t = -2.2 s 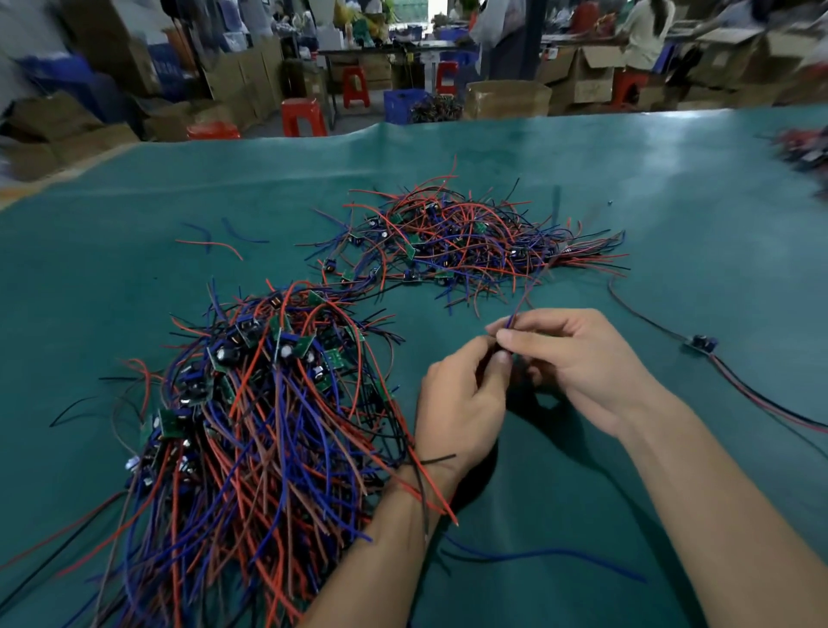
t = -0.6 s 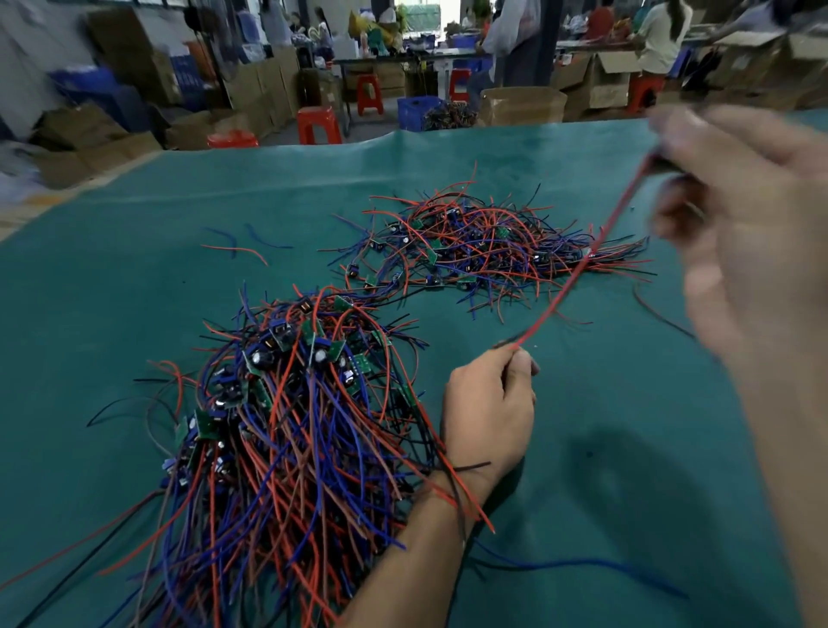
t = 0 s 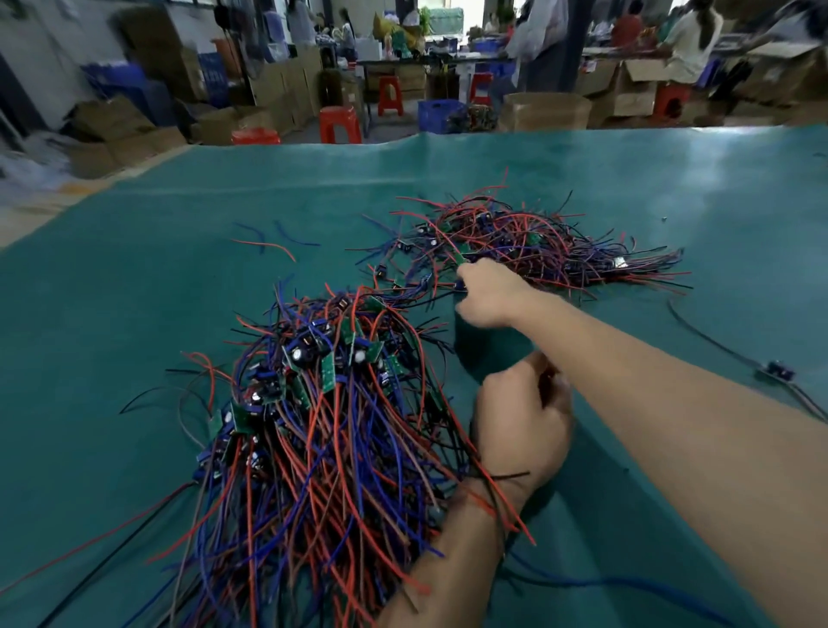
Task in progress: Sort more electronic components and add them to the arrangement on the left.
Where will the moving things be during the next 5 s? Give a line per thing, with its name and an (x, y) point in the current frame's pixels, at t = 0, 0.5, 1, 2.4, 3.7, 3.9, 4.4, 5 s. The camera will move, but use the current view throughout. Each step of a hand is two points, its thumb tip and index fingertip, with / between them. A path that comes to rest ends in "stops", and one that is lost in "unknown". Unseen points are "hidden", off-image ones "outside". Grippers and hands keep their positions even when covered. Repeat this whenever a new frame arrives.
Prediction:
small circuit board with wires: hidden hidden (544, 358) (563, 347) hidden hidden hidden hidden
small circuit board with wires: hidden hidden hidden hidden hidden hidden (507, 288) (593, 260)

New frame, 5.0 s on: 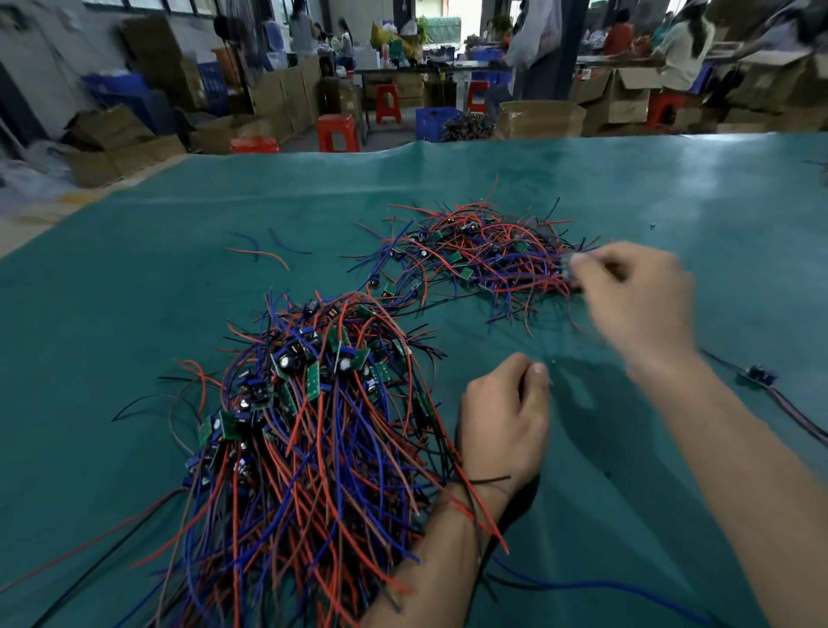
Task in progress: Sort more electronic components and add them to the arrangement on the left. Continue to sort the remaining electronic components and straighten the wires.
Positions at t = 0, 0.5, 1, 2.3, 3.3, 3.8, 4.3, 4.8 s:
small circuit board with wires: (576, 268) (705, 283) (549, 351) (527, 349) hidden hidden hidden hidden
small circuit board with wires: hidden hidden hidden hidden hidden hidden (447, 278) (586, 294)
left hand: (540, 363)/(535, 392) (507, 341)/(511, 347) (547, 356)/(552, 375) (517, 358)/(523, 371) (534, 358)/(545, 375) (516, 357)/(520, 383) (510, 357)/(520, 375) (513, 347)/(526, 364)
right hand: (573, 254)/(569, 272) (680, 285)/(652, 286) (556, 349)/(555, 336) (679, 315)/(676, 326) unknown

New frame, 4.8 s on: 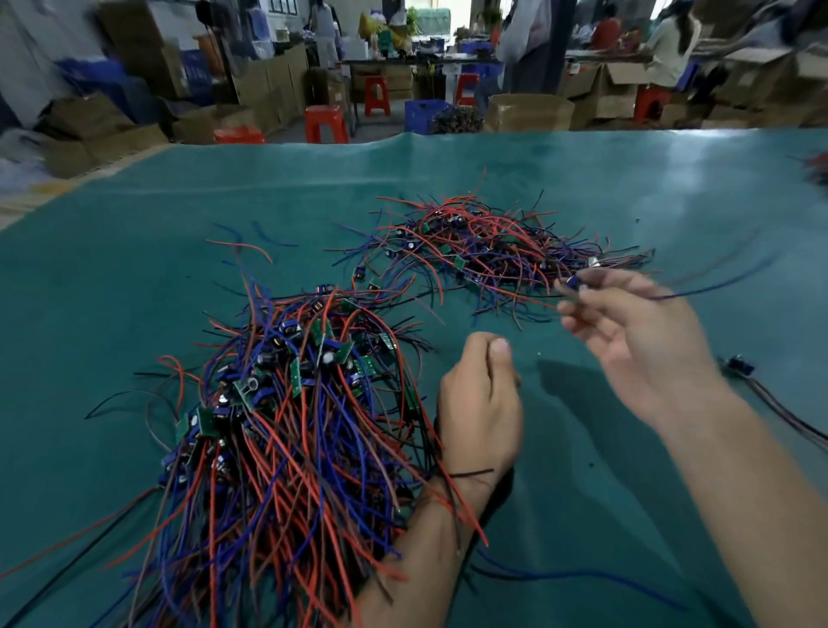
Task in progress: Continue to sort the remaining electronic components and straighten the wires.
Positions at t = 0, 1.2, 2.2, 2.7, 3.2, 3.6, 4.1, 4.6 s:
small circuit board with wires: (571, 286) (549, 355) (697, 214) hidden hidden hidden hidden hidden
small circuit board with wires: hidden hidden hidden hidden (466, 277) (565, 271) (507, 346) (519, 340)
left hand: (498, 339)/(511, 357) (531, 366)/(545, 383) (537, 369)/(533, 389) (529, 369)/(530, 375) (523, 373)/(529, 371) (523, 349)/(521, 356) (496, 358)/(513, 378) (527, 353)/(535, 382)
right hand: (576, 299)/(584, 281) (581, 307)/(583, 322) (676, 224)/(675, 230) unknown

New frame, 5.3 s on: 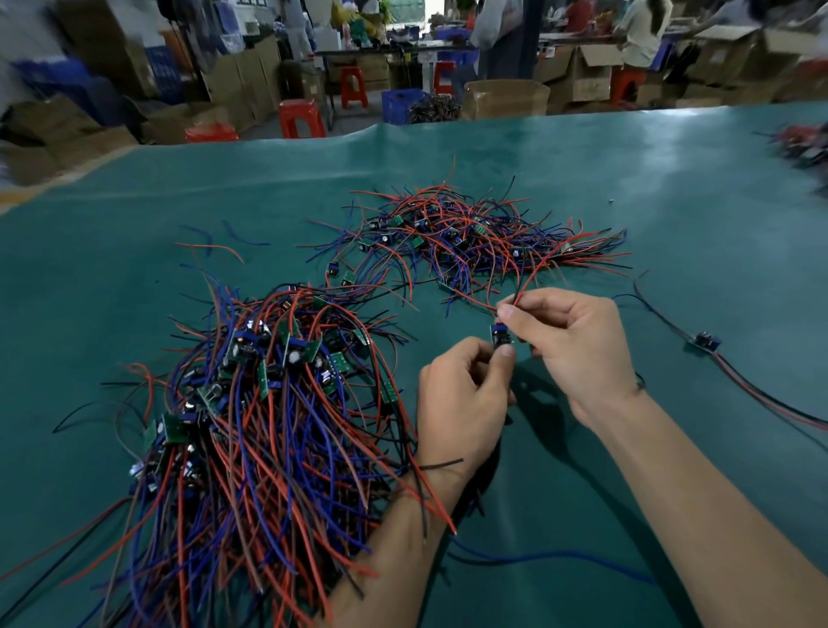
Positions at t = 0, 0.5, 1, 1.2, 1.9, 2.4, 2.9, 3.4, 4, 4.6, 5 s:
small circuit board with wires: (501, 335) (521, 346) (482, 328) (572, 250) hidden hidden hidden hidden hidden hidden hidden
small circuit board with wires: hidden (588, 348) (588, 348) (588, 348) (533, 338) (494, 331) (490, 333) (504, 342) (530, 355) (507, 311) hidden
left hand: (504, 348)/(505, 374) (516, 359)/(507, 376) (483, 339)/(491, 360) (506, 347)/(508, 370) (492, 345)/(498, 357) (507, 345)/(504, 338) (488, 349)/(496, 340) (500, 350)/(508, 374) (516, 362)/(522, 379) (492, 346)/(500, 369) (506, 353)/(509, 382)
right hand: (498, 311)/(506, 312) (655, 257)/(656, 258) (474, 316)/(477, 329) (557, 239)/(554, 256) (554, 347)/(576, 326) (495, 331)/(498, 309) (494, 341)/(498, 316) (495, 327)/(483, 328) (616, 271)/(621, 275) (494, 321)/(497, 322) unknown

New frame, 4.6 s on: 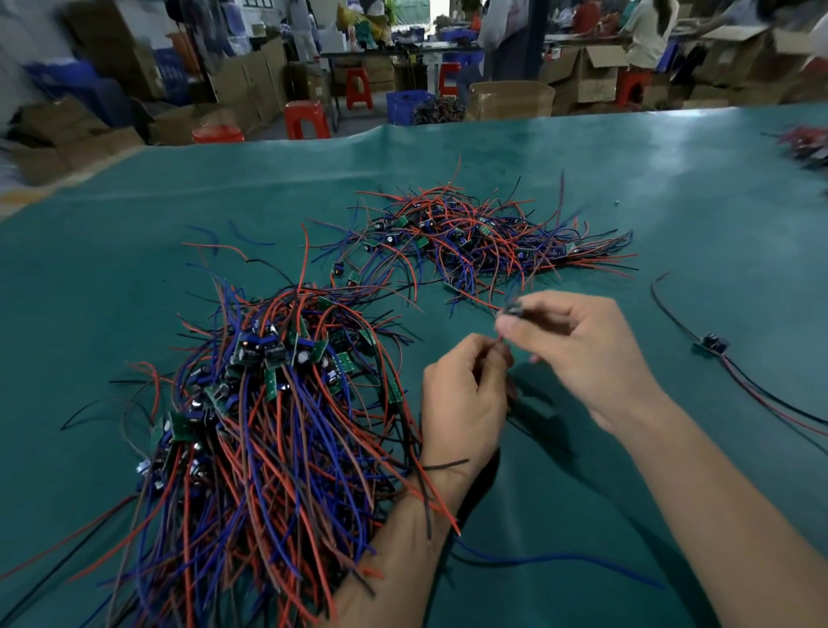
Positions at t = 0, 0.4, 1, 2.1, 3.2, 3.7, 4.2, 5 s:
small circuit board with wires: hidden hidden hidden (529, 345) (509, 324) hidden hidden hidden
left hand: (497, 347)/(505, 370) (511, 355)/(514, 383) (492, 339)/(499, 354) (526, 353)/(526, 362) (493, 338)/(495, 363) (503, 346)/(505, 369) (500, 348)/(502, 360) (475, 334)/(489, 351)

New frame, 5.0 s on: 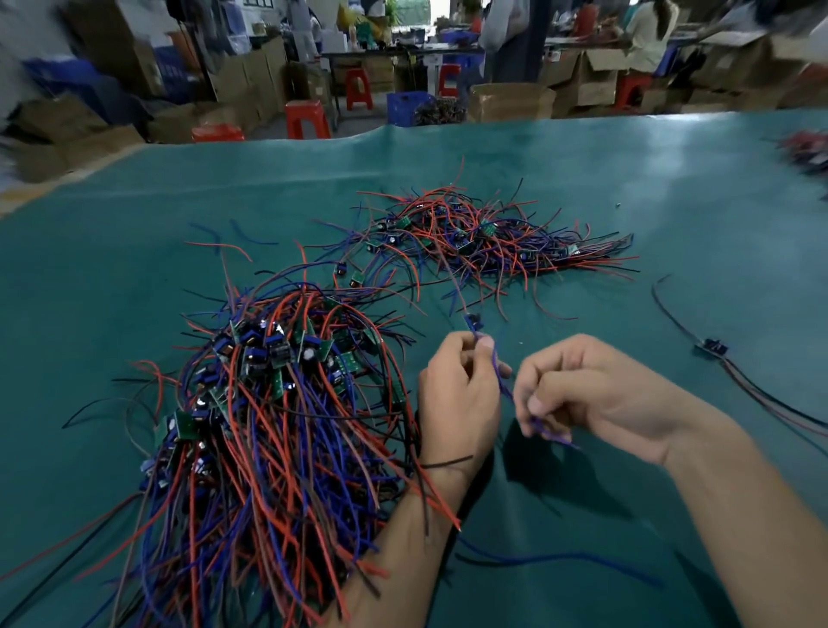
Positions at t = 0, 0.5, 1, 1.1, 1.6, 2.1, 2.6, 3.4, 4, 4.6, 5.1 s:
small circuit board with wires: (474, 322) (523, 348) (552, 382) (554, 390) (535, 351) (541, 351) (520, 339) (587, 97) hidden hidden hidden
small circuit board with wires: hidden hidden hidden hidden hidden hidden hidden hidden hidden (530, 273) (519, 351)
loose blue wire: (563, 555) (563, 555) (563, 555) (565, 583) (564, 605) stops
left hand: (480, 334)/(493, 351) (506, 359)/(520, 366) (504, 353)/(512, 357) (509, 349)/(506, 348) (537, 351)/(533, 372) (521, 361)/(532, 375) (502, 348)/(516, 361) (517, 352)/(521, 370) (518, 356)/(514, 348) (501, 350)/(502, 342) (510, 364)/(510, 367)
right hand: (534, 416)/(526, 424) (521, 332)/(508, 333) (528, 370)/(528, 375) (528, 380)/(537, 389) (529, 332)/(542, 337) (541, 325)/(544, 332) (685, 287)/(674, 302) (547, 111)/(540, 130) (449, 285)/(464, 283) (539, 290)/(542, 276) (543, 461)/(547, 429)

